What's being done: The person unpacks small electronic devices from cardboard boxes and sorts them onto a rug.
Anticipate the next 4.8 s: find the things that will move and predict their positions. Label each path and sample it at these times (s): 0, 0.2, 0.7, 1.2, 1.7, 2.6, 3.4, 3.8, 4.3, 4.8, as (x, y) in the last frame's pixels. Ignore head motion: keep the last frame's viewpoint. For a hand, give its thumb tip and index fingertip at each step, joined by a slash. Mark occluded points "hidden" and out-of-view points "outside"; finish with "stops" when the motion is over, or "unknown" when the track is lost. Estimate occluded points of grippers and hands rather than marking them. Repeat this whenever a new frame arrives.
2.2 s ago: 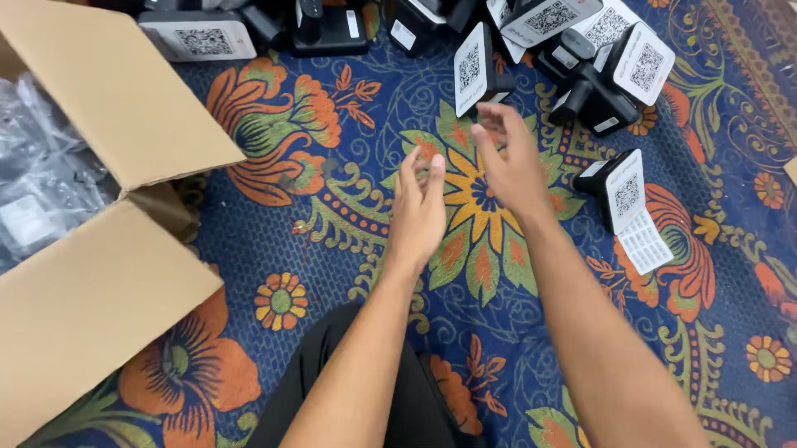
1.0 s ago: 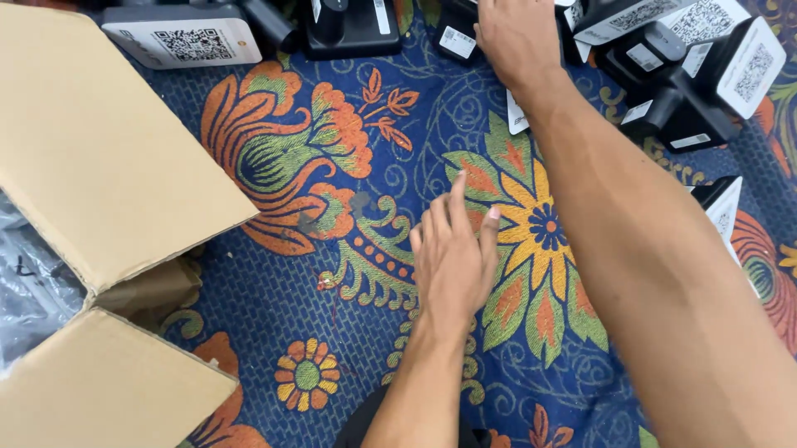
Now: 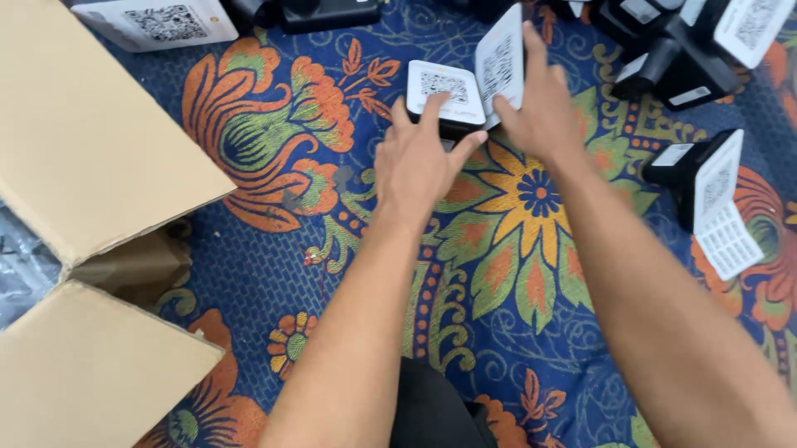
black QR code stand with white face: (445, 95) (441, 107) (439, 382) outside hidden outside outside stops
black QR code stand with white face: (502, 65) (483, 138) (481, 317) (490, 341) stops
left hand: (486, 135)/(443, 92) (469, 137)/(442, 116) (444, 426)/(401, 324) outside unknown
right hand: (504, 104)/(541, 26) (482, 174)/(512, 99) (477, 397)/(517, 311) outside/(454, 422) outside outside outside unknown

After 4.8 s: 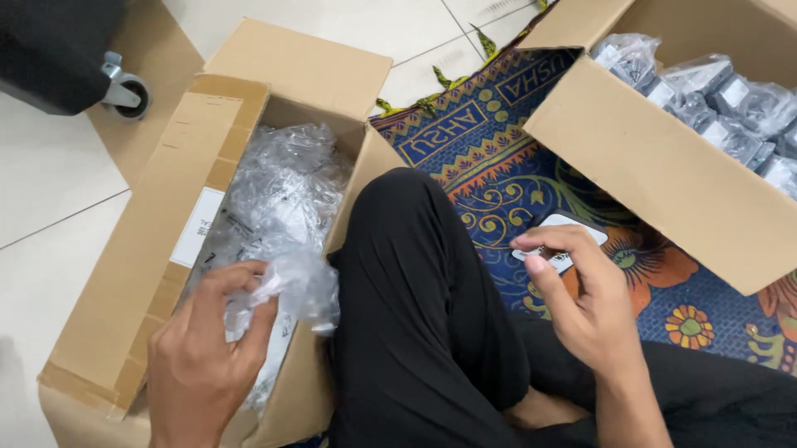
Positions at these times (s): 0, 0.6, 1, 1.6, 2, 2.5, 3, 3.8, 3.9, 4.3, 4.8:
clear plastic bag: (289, 290) (561, 188) (586, 199) (592, 172) (603, 176) (617, 135) (618, 132) (597, 162) (595, 162) (589, 173) (568, 202)
left hand: (276, 296)/(255, 283) (536, 160)/(538, 118) (547, 136)/(530, 129) (566, 193)/(578, 180) (582, 185)/(594, 164) (573, 163)/(574, 152) (597, 190)/(606, 176) (529, 202)/(520, 198) (530, 208)/(520, 202) (510, 221)/(510, 219) (508, 226)/(502, 218)
right hand: (529, 263)/(524, 240) (610, 238)/(607, 228) (658, 239)/(651, 240) (629, 235)/(626, 234) (640, 223)/(628, 212) (647, 208)/(637, 207) (616, 208)/(645, 198) (619, 232)/(624, 248) (611, 235)/(618, 251) (598, 251)/(602, 252) (580, 263)/(584, 258)

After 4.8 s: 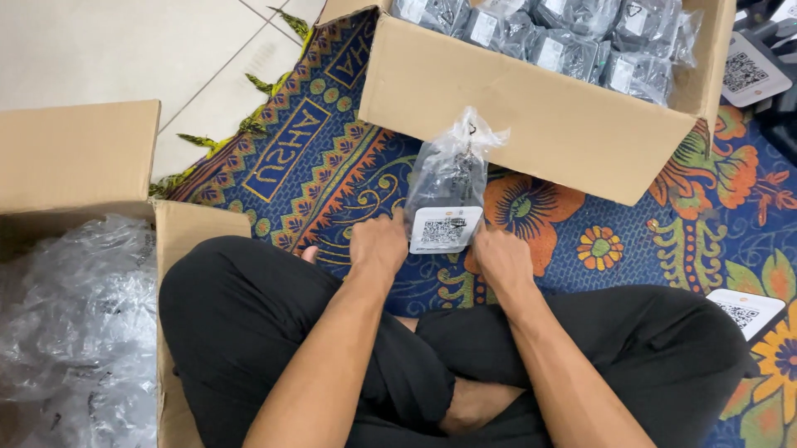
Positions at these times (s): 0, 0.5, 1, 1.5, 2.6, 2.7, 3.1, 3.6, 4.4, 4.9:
black QR code stand with white face: (445, 229) (445, 229) (445, 229) (445, 229) (447, 227) (451, 227) (454, 220) (462, 243) (451, 227) (461, 225)
clear plastic bag: (450, 180) (460, 169) (475, 182) (454, 188) (474, 188) (475, 187) (478, 208) (484, 254) (452, 219) (470, 216)
left hand: (401, 227)/(395, 219) (393, 231)/(415, 202) (402, 198)/(407, 225) (406, 212)/(400, 217) (419, 199)/(416, 195) (418, 198)/(416, 197) (420, 196)/(425, 198) (429, 208)/(438, 206) (435, 189)/(444, 169) (452, 196)/(426, 135)
right hand: (481, 236)/(485, 229) (486, 213)/(470, 229) (475, 222)/(472, 216) (474, 223)/(463, 226) (465, 220)/(457, 203) (468, 218)/(459, 202) (473, 207)/(468, 196) (475, 208)/(465, 215) (489, 202)/(501, 198) (524, 202)/(543, 196)

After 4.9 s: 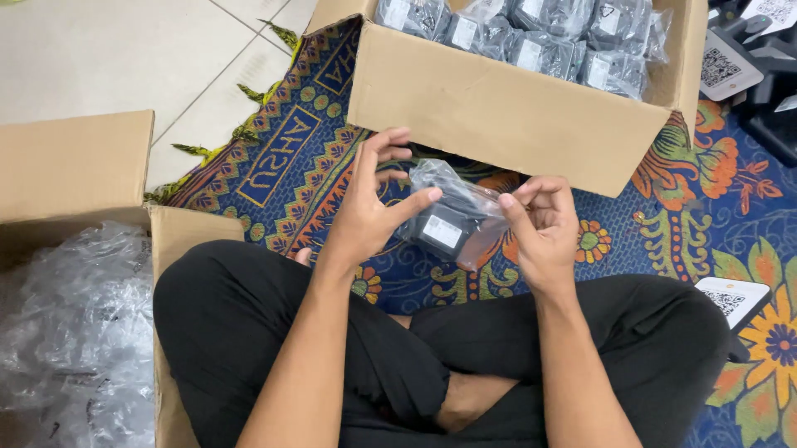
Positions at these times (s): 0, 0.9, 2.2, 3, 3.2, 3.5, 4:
black QR code stand with white face: (446, 221) (453, 239) (449, 241) (469, 210) (489, 152) outside outside
clear plastic bag: (456, 214) (454, 233) (449, 238) (471, 210) (490, 152) outside outside
left hand: (437, 195)/(410, 137) (445, 196)/(438, 207) (446, 228)/(434, 214) (445, 155)/(447, 184) (472, 83)/(467, 111) outside outside
right hand: (507, 199)/(525, 192) (482, 216)/(476, 207) (464, 242)/(468, 220) (509, 201)/(497, 194) (534, 149)/(520, 144) outside outside

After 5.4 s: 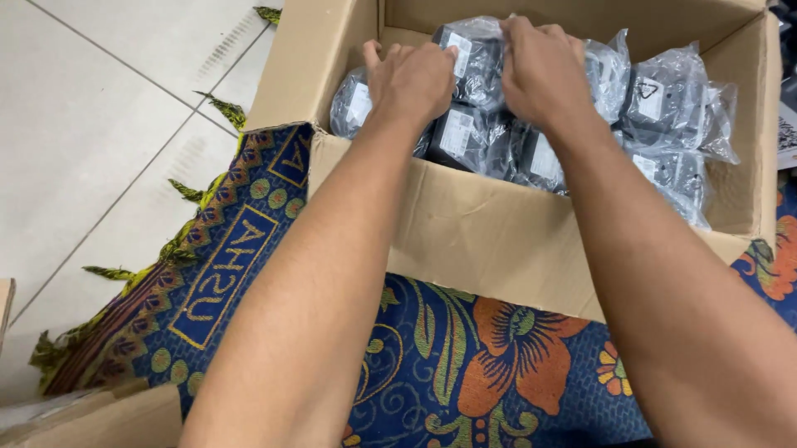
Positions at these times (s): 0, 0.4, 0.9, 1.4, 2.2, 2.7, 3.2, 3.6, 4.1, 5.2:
clear plastic bag: (477, 61) (475, 67) (470, 68) (486, 74) (484, 64) (485, 62) (483, 61) (486, 52) stops
left hand: (447, 57)/(434, 80) (443, 59)/(434, 79) (440, 55)/(430, 79) (454, 41)/(418, 26) (458, 39)/(427, 48) (473, 29)/(434, 49) (470, 41)/(445, 55) (458, 34)/outside (315, 301)/(269, 226) outside
right hand: (511, 53)/(507, 15) (507, 61)/(497, 32) (489, 38)/(497, 46) (588, 97)/(591, 69) (593, 114)/(598, 109) (582, 110)/(590, 105) (566, 126)/(594, 90) (593, 119)/(633, 75) (642, 257)/(659, 228) outside

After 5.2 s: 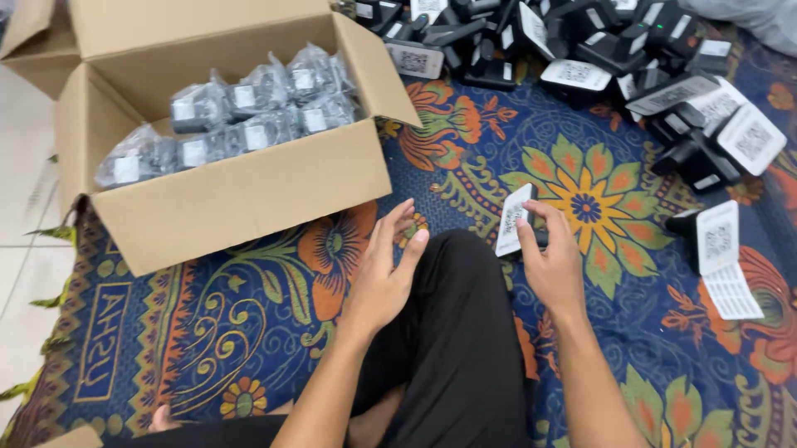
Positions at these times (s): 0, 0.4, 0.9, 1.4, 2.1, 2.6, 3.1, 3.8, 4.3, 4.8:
black QR code stand with white face: (514, 220) (507, 215) (552, 214) (343, 237) (223, 303) (214, 313) (198, 339) stops
left hand: (419, 234)/(405, 201) (537, 224)/(525, 184) (489, 237)/(468, 196) (252, 301)/(261, 262) (174, 330)/(168, 317) (161, 338)/(150, 323) outside outside outside outside
right hand: (520, 225)/(527, 208) (505, 232)/(527, 220) (560, 227)/(572, 230) (346, 262)/(341, 247) (221, 310)/(224, 295) (225, 315)/(234, 294) (135, 338)/(142, 312) outside outside outside

